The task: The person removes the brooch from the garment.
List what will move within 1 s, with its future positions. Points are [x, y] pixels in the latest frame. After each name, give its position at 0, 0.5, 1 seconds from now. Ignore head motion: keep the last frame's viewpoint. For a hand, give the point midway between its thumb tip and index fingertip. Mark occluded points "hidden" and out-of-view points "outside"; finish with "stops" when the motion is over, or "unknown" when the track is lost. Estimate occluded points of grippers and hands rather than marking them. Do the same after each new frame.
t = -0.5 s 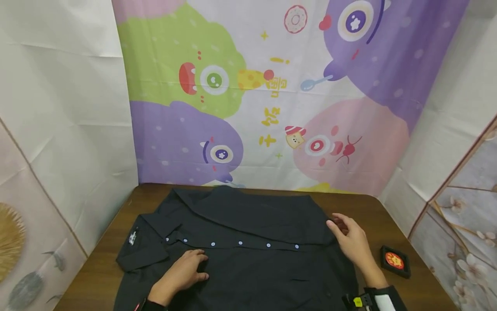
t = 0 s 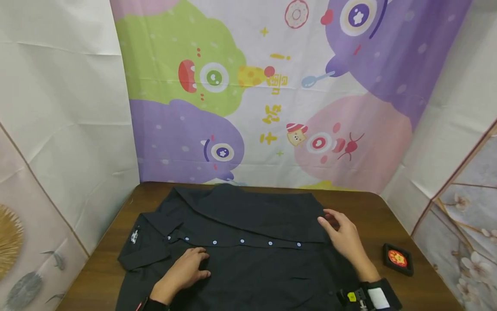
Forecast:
right hand: [315, 212] [309, 213] [302, 215]

